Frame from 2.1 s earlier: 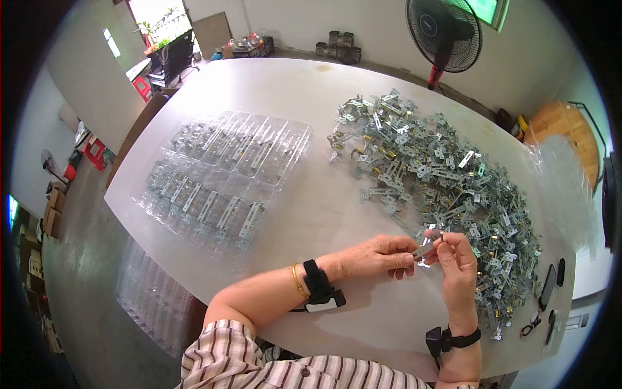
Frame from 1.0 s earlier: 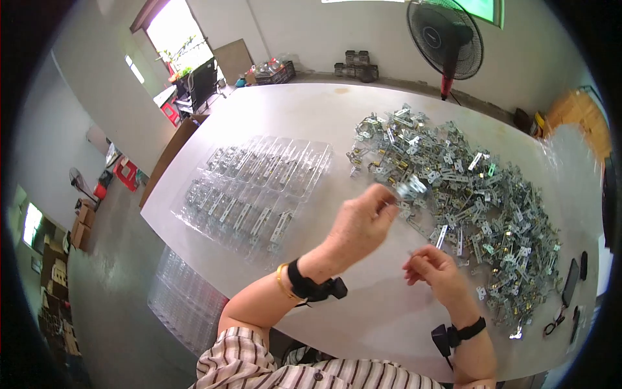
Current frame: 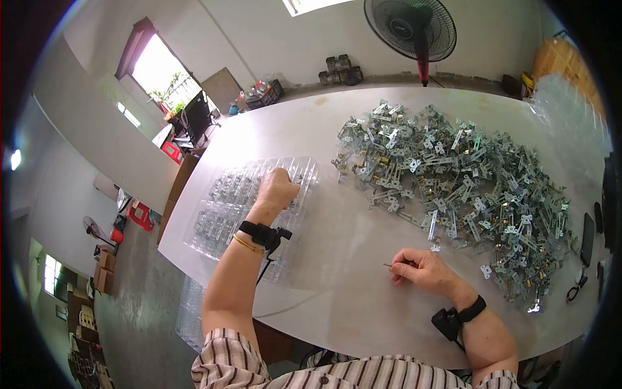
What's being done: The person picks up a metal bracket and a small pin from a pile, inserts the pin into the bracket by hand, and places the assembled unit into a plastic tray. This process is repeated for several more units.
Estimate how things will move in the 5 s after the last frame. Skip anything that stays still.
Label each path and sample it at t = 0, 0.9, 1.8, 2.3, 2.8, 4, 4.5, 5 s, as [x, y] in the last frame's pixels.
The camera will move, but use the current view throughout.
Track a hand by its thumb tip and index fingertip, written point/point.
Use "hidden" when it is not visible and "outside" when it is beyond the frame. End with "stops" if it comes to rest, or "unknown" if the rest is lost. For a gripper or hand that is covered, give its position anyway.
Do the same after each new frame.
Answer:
clear plastic tray: [191, 313] [191, 313] [210, 316] [192, 330] [149, 270] [254, 209] stops
left hand: [290, 188]/[288, 195] [202, 217]/[199, 226] [211, 334]/[211, 331] [188, 341]/[186, 339] [150, 291]/[149, 290] [235, 214]/[230, 214] [237, 215]/[231, 215] [187, 204]/[187, 205]

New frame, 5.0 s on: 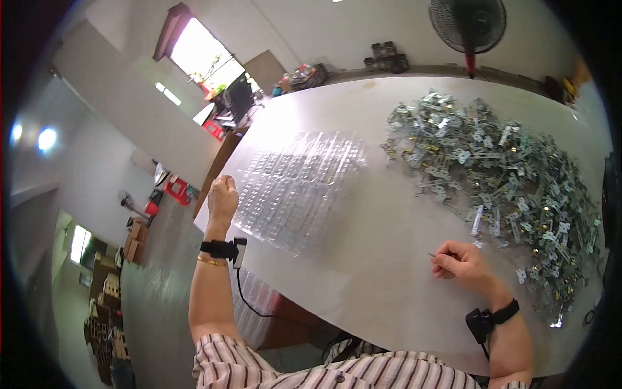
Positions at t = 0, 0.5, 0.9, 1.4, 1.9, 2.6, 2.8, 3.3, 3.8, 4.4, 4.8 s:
left hand: [230, 177]/[229, 179] [212, 204]/[213, 210] [217, 207]/[220, 209] [219, 210]/[223, 211] [212, 189]/[213, 196] [353, 162]/[348, 142] [349, 162]/[351, 151] [405, 180]/[400, 164] [395, 157]/[384, 140] [396, 155]/[396, 146] [395, 150]/[394, 145]

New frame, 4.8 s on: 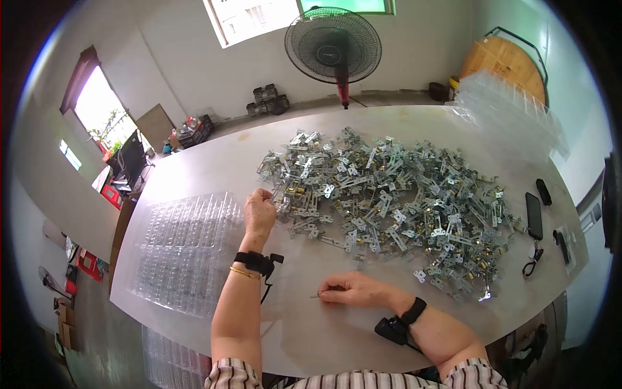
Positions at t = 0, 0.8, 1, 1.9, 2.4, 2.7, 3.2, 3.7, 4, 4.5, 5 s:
thin metal pin: [316, 297] [318, 307] [314, 314] [300, 345] [340, 202] [341, 211] [344, 213] [336, 217] [339, 227] [339, 228] [341, 233]
silver metal bracket: [272, 196] [318, 228] [304, 212] [317, 206] [326, 216] [334, 226] [335, 228] [330, 224] [323, 234] [322, 236] [335, 237]
left hand: [265, 200]/[264, 194] [308, 223]/[312, 224] [295, 201]/[300, 203] [313, 220]/[313, 221] [317, 232]/[319, 231] [326, 241]/[328, 241] [337, 241]/[330, 236] [331, 228]/[337, 234] [315, 219]/[330, 231] [317, 221]/[331, 234] [330, 231]/[338, 246]
right hand: [324, 298]/[323, 299] [326, 307]/[324, 309] [316, 335]/[316, 335] [307, 344]/[309, 344] [344, 205]/[344, 201] [343, 214]/[344, 214] [345, 215]/[348, 217] [338, 215]/[341, 215] [344, 221]/[346, 224] [344, 226]/[348, 229] [345, 235]/[348, 231]

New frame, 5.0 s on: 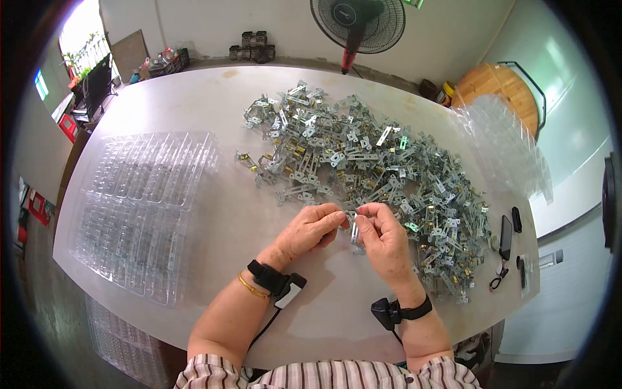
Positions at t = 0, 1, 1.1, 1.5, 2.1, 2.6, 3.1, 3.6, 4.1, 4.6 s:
thin metal pin: [355, 215] [357, 213] [357, 213] [358, 212] [358, 220] [369, 214] [365, 210] [365, 208] [356, 216] [354, 216]
silver metal bracket: [345, 218] [324, 217] [325, 217] [329, 224] [337, 230] [332, 228] [337, 219] [342, 206] [342, 211] [345, 213]
left hand: [343, 210]/[343, 228] [328, 197]/[338, 217] [329, 197]/[339, 217] [336, 205]/[343, 224] [343, 218]/[344, 239] [341, 214]/[343, 236] [328, 195]/[348, 223] [332, 199]/[348, 197] [336, 208]/[342, 220] [342, 212]/[349, 209]
right hand: [360, 218]/[362, 214] [359, 217]/[361, 219] [360, 217]/[362, 219] [361, 216]/[362, 218] [366, 216]/[356, 225] [376, 212]/[375, 215] [367, 218]/[367, 218] [372, 210]/[369, 213] [363, 218]/[358, 215] [357, 221]/[357, 224]

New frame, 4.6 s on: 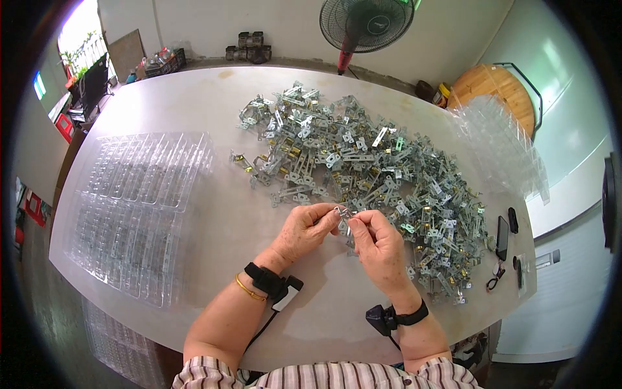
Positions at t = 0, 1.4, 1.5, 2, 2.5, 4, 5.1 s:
thin metal pin: [350, 218] [352, 220] [352, 221] [363, 229] [359, 214] hidden hidden
silver metal bracket: [341, 214] [349, 220] [349, 221] [358, 243] [339, 207] [350, 220] [355, 222]
left hand: [338, 213]/[345, 211] [346, 224]/[348, 215] [347, 227]/[349, 218] [355, 244]/[362, 236] [333, 205]/[339, 211] [338, 214]/[335, 211] [354, 231]/[344, 217]
right hand: [353, 222]/[353, 225] [356, 223]/[359, 221] [356, 225]/[359, 225] [366, 217]/[368, 222] [361, 217]/[361, 218] [368, 215]/[358, 213] [367, 214]/[363, 218]

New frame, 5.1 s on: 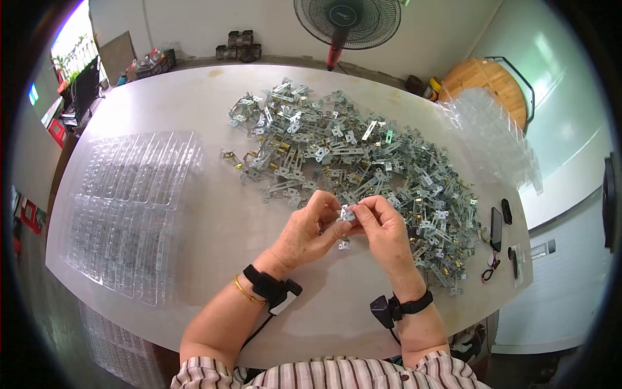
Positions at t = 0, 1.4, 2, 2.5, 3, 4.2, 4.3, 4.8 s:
thin metal pin: hidden [353, 207] hidden hidden hidden [272, 283] stops
silver metal bracket: [345, 214] [339, 212] [354, 206] [357, 204] [331, 169] [64, 210] [67, 212] [72, 220]
left hand: [344, 223]/[335, 210] [340, 222]/[338, 208] [341, 221]/[344, 214] [350, 228]/[346, 212] [322, 198]/[310, 193] [61, 220]/[60, 223] [62, 220]/[62, 222] [64, 225]/[63, 227]
right hand: [357, 206]/[353, 210] [358, 211]/[361, 212] [372, 199]/[366, 198] [385, 194]/[376, 194] [355, 209]/[348, 212] [279, 283]/[280, 287] stops

